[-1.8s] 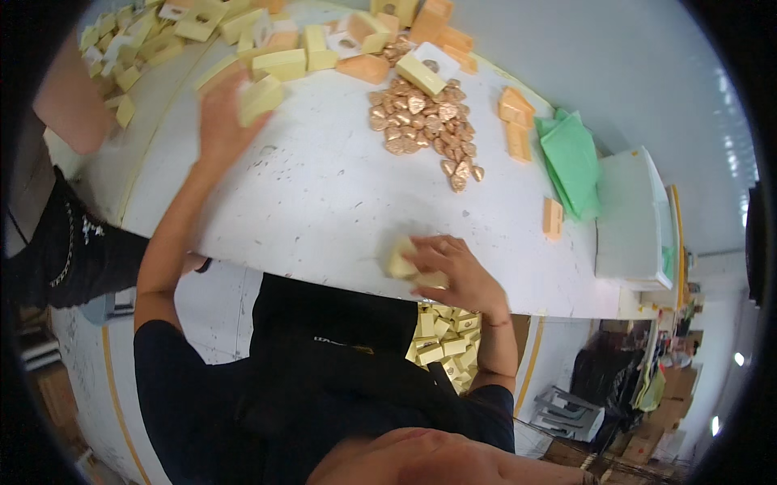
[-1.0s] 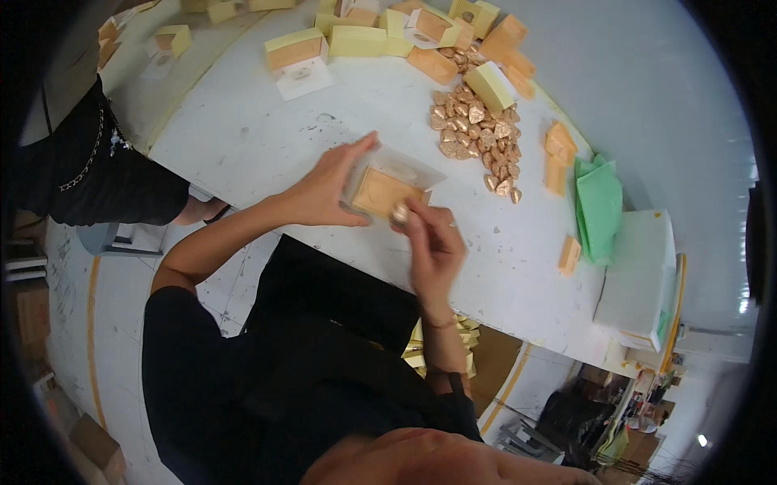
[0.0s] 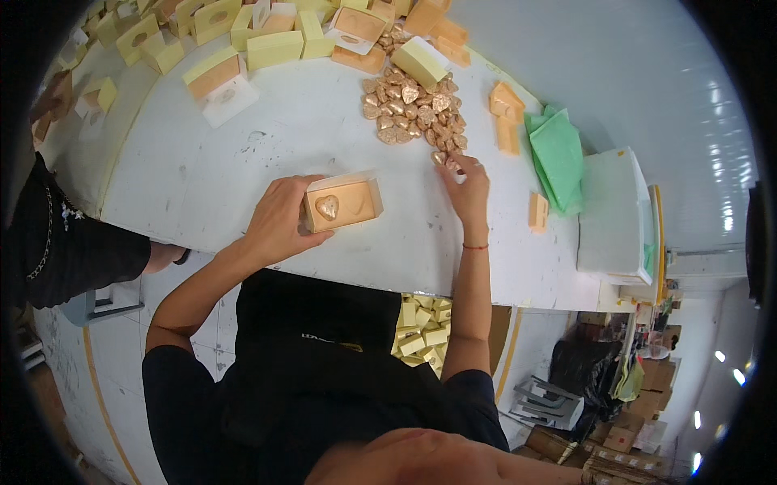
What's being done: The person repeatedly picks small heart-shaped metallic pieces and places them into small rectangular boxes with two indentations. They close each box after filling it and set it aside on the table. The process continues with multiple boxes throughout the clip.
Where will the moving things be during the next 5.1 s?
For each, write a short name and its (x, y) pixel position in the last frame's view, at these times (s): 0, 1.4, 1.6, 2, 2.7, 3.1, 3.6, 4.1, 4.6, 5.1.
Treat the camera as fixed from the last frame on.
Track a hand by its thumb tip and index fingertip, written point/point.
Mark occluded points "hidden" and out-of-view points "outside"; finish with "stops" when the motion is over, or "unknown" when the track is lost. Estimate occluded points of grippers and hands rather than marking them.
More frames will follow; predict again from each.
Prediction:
yellow striped gift box: (342, 204) (341, 205) (344, 207) (346, 206) (347, 206) (346, 211) (350, 224) (347, 219) (357, 217) (351, 218)
rose-gold foil heart: (453, 166) (353, 198) (355, 206) (355, 205) (357, 204) (359, 215) hidden hidden hidden hidden
left hand: (324, 233)/(319, 180) (328, 233)/(324, 177) (330, 236)/(326, 179) (329, 235)/(326, 180) (326, 236)/(325, 181) (327, 235)/(331, 184) (336, 212)/(356, 200) (315, 232)/(336, 222) (332, 233)/(337, 229) (331, 238)/(339, 226)
right hand: (444, 168)/(452, 154) (359, 208)/(355, 189) (363, 215)/(358, 199) (346, 244)/(329, 213) (335, 239)/(328, 217) (373, 213)/(367, 198) (366, 245)/(353, 213) (369, 235)/(356, 215) (380, 237)/(376, 236) (377, 246)/(369, 236)

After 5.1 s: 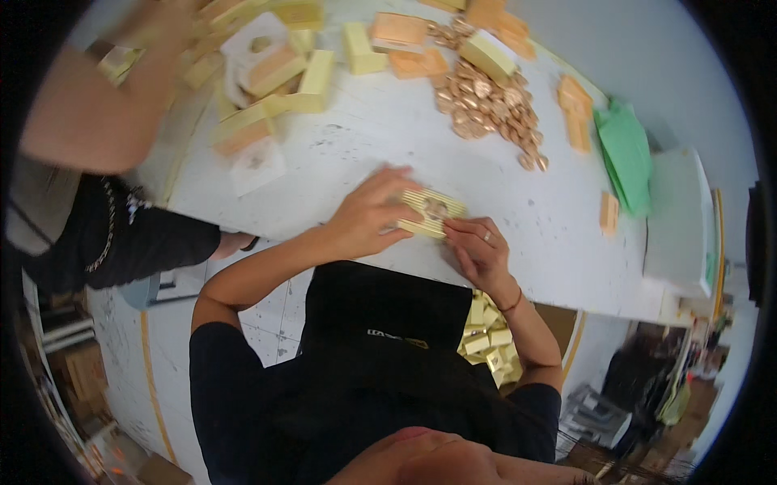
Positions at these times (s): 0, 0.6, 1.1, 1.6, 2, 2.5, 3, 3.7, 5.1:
yellow striped gift box: (431, 212) (428, 216) (428, 211) (528, 301) hidden hidden hidden hidden hidden
yellow striped gift box: (314, 81) (314, 81) (314, 81) (319, 83) (427, 187) (418, 197) (425, 198) stops
rose-gold foil heart: hidden hidden hidden hidden (526, 155) (415, 189) (409, 197) stops
left hand: (410, 232)/(419, 220) (399, 233)/(418, 230) (392, 233)/(403, 224) (315, 107)/(300, 78) (398, 236)/(417, 199) (406, 224)/(396, 159) (410, 230)/(396, 163) (407, 232)/(394, 168) (410, 226)/(401, 159)
right hand: (455, 241)/(448, 231) (449, 251)/(444, 242) (432, 251)/(435, 226) (526, 312)/(536, 282) (519, 165)/(527, 153) (412, 198)/(425, 187) (423, 214)/(419, 193) (430, 222)/(421, 202) (444, 200)/(454, 201)

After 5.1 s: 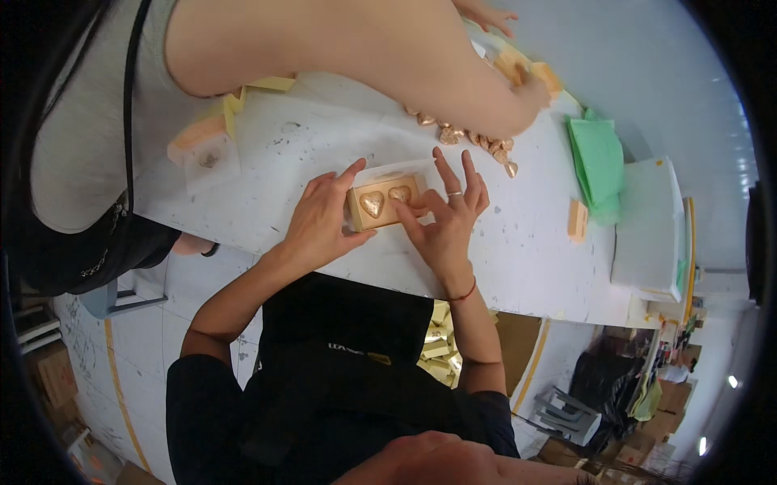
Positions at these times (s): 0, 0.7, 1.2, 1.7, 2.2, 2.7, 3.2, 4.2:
yellow striped gift box: (386, 202) (390, 215) (387, 222) (390, 222) (461, 306) hidden hidden hidden
yellow striped gift box: (274, 82) (274, 82) (274, 82) (272, 75) (269, 67) (341, 143) (379, 183) (390, 196)
rose-gold foil heart: (399, 195) (398, 220) hidden hidden hidden hidden hidden hidden
left hand: (368, 231)/(360, 159) (362, 219)/(379, 185) (361, 236)/(386, 215) (353, 246)/(366, 238) (268, 74)/(267, 39) (302, 119)/(295, 111) (360, 152)/(352, 150) (374, 219)/(374, 147)
right hand: (405, 204)/(415, 206) (401, 226)/(400, 194) (395, 246)/(392, 214) (413, 259)/(411, 245) (458, 319)/(450, 276) (432, 139)/(437, 125) (369, 178)/(366, 170) (409, 212)/(405, 197)

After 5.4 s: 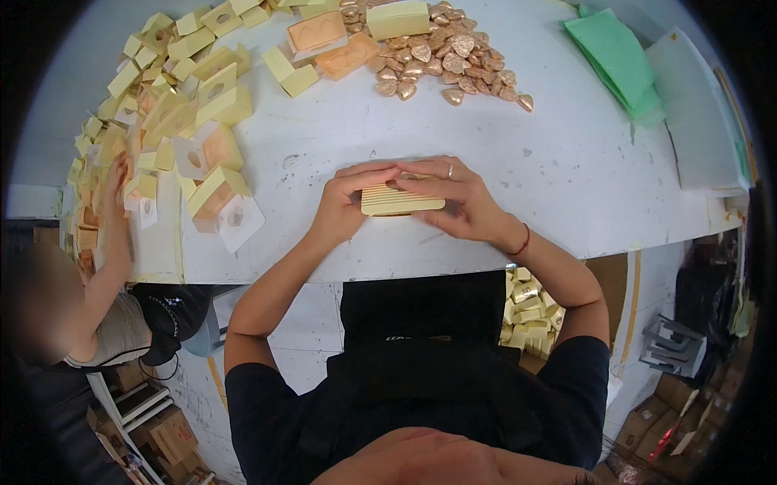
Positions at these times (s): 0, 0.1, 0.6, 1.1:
left hand: (388, 198)/(402, 169) (387, 198)/(402, 170) (382, 217)/(391, 187) (373, 220)/(379, 212)
right hand: (418, 221)/(400, 185) (418, 222)/(400, 186) (418, 215)/(401, 194) (430, 220)/(417, 200)

